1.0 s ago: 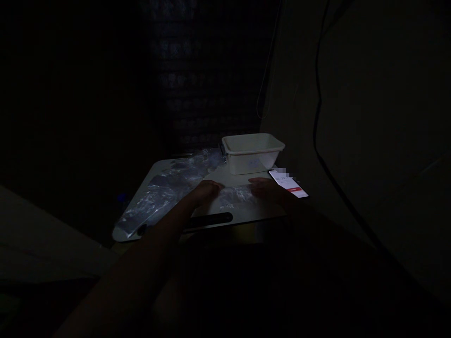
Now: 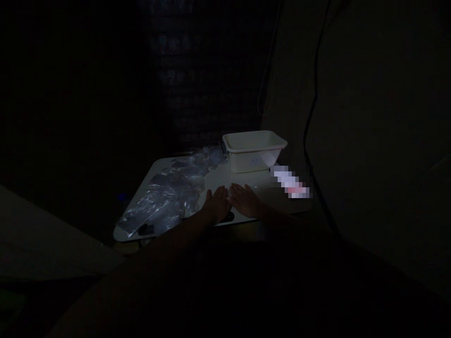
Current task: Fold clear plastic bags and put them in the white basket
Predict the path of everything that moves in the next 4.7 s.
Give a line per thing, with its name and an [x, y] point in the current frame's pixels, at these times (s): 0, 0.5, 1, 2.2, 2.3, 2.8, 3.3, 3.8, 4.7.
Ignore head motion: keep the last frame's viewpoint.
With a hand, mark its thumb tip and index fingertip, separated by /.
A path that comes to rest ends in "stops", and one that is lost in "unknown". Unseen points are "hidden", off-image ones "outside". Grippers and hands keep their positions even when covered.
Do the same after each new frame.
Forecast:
clear plastic bag: [231, 198] [239, 197] [243, 196] [232, 183] [232, 183] [236, 179] [237, 184] [236, 190] hidden
right hand: [228, 200]/[228, 190] [249, 198]/[247, 191] unknown

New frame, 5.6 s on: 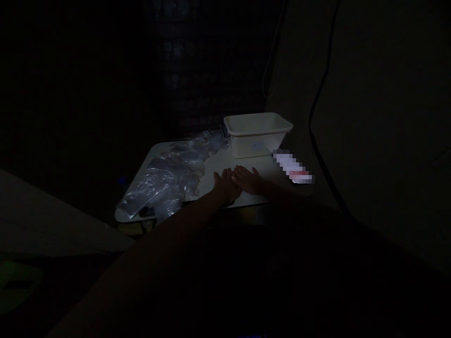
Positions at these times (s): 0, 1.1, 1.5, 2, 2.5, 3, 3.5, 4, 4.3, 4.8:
clear plastic bag: hidden hidden [238, 180] [235, 179] [234, 175] [232, 168] [236, 165] [238, 113] [235, 108] [232, 111]
left hand: [243, 185]/[236, 172] [244, 186]/[236, 172] [240, 178]/[237, 176] [227, 168]/[231, 172] unknown
right hand: [234, 180]/[232, 172] [233, 180]/[232, 173] [237, 170]/[234, 172] [240, 169]/[240, 170] [240, 167]/[237, 167] [236, 158]/[236, 160] [240, 157]/[241, 161] [244, 114]/[243, 111] [238, 115]/[239, 119] [239, 110]/[240, 116]

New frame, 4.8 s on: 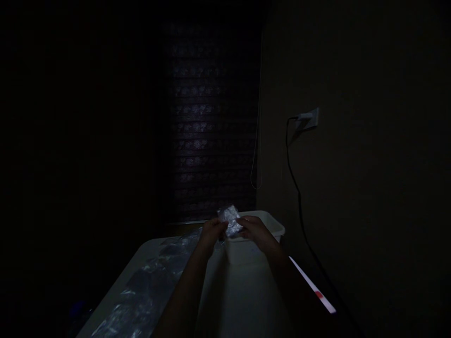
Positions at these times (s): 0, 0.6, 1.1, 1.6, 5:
clear plastic bag: [230, 221] [224, 215] [230, 211] [237, 227] hidden
left hand: [228, 223]/[227, 226] [230, 225]/[229, 226] [231, 222]/[229, 226] [226, 232]/[221, 231] [236, 254]/[224, 231]
right hand: [235, 222]/[237, 226] [237, 221]/[237, 225] [239, 216]/[239, 221] [246, 227]/[247, 232] unknown

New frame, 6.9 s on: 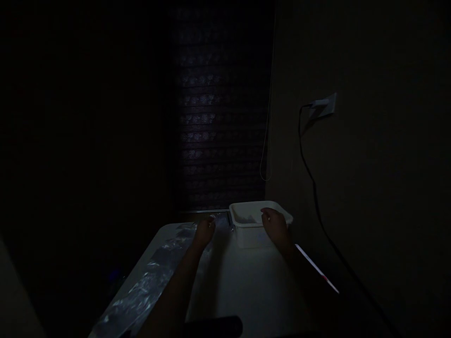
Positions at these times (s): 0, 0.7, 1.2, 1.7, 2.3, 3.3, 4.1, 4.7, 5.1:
clear plastic bag: hidden hidden hidden [194, 249] [196, 244] [231, 250] [242, 263] [238, 268] [242, 264]
left hand: [213, 223]/[215, 220] [211, 255]/[210, 255] [214, 261]/[214, 265] [195, 256]/[196, 253] [200, 239]/[201, 243] [225, 237]/[223, 243] [238, 252]/[238, 241] [229, 244]/[232, 243] [223, 251]/[223, 255]
right hand: [265, 215]/[259, 212] [246, 251]/[243, 254] [241, 255]/[238, 258] [244, 255]/[241, 259] [240, 253]/[237, 256] [246, 247]/[246, 254] [249, 246]/[242, 246] [248, 247]/[248, 245] [259, 243]/[262, 251]

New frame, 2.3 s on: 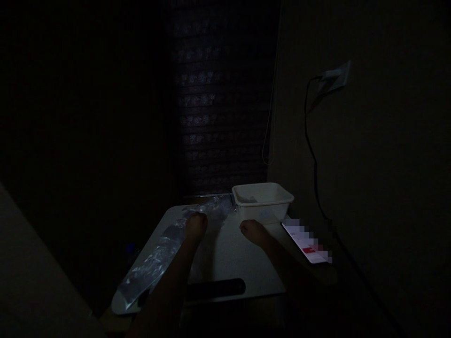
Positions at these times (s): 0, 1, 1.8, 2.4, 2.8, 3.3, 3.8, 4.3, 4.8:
clear plastic bag: [202, 222] [234, 226] [244, 236] [241, 241] [244, 237] [243, 245] [236, 246] [247, 237] [259, 248]
left hand: [205, 217]/[205, 221] [228, 215]/[227, 220] [240, 228]/[241, 218] [232, 220]/[235, 220] [227, 227]/[226, 230] [227, 231]/[225, 233] [229, 229]/[226, 231] [221, 218]/[217, 213] [248, 254]/[234, 241]
right hand: [243, 228]/[240, 232] [248, 223]/[248, 229] [251, 222]/[244, 222] [250, 223]/[250, 221] [260, 219]/[263, 226] [262, 229]/[262, 217] [244, 235]/[242, 238] [270, 234]/[274, 237] [284, 234]/[287, 237]

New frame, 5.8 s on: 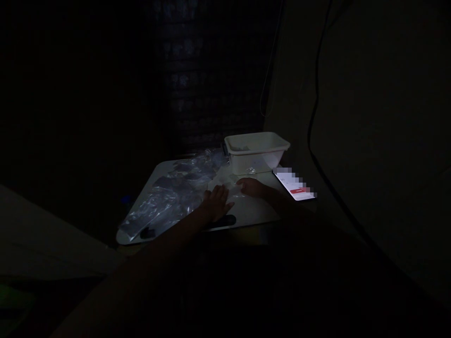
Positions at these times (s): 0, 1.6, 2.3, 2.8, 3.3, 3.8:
left hand: [233, 205]/[228, 191] [236, 206]/[229, 193] [239, 207]/[232, 194] [231, 195]/[228, 188] [232, 192]/[227, 183] [243, 213]/[238, 199]
right hand: [242, 190]/[236, 185] [246, 181]/[242, 182] [243, 195]/[241, 184] [235, 204]/[230, 192] [240, 196]/[232, 189] [237, 188]/[231, 184]

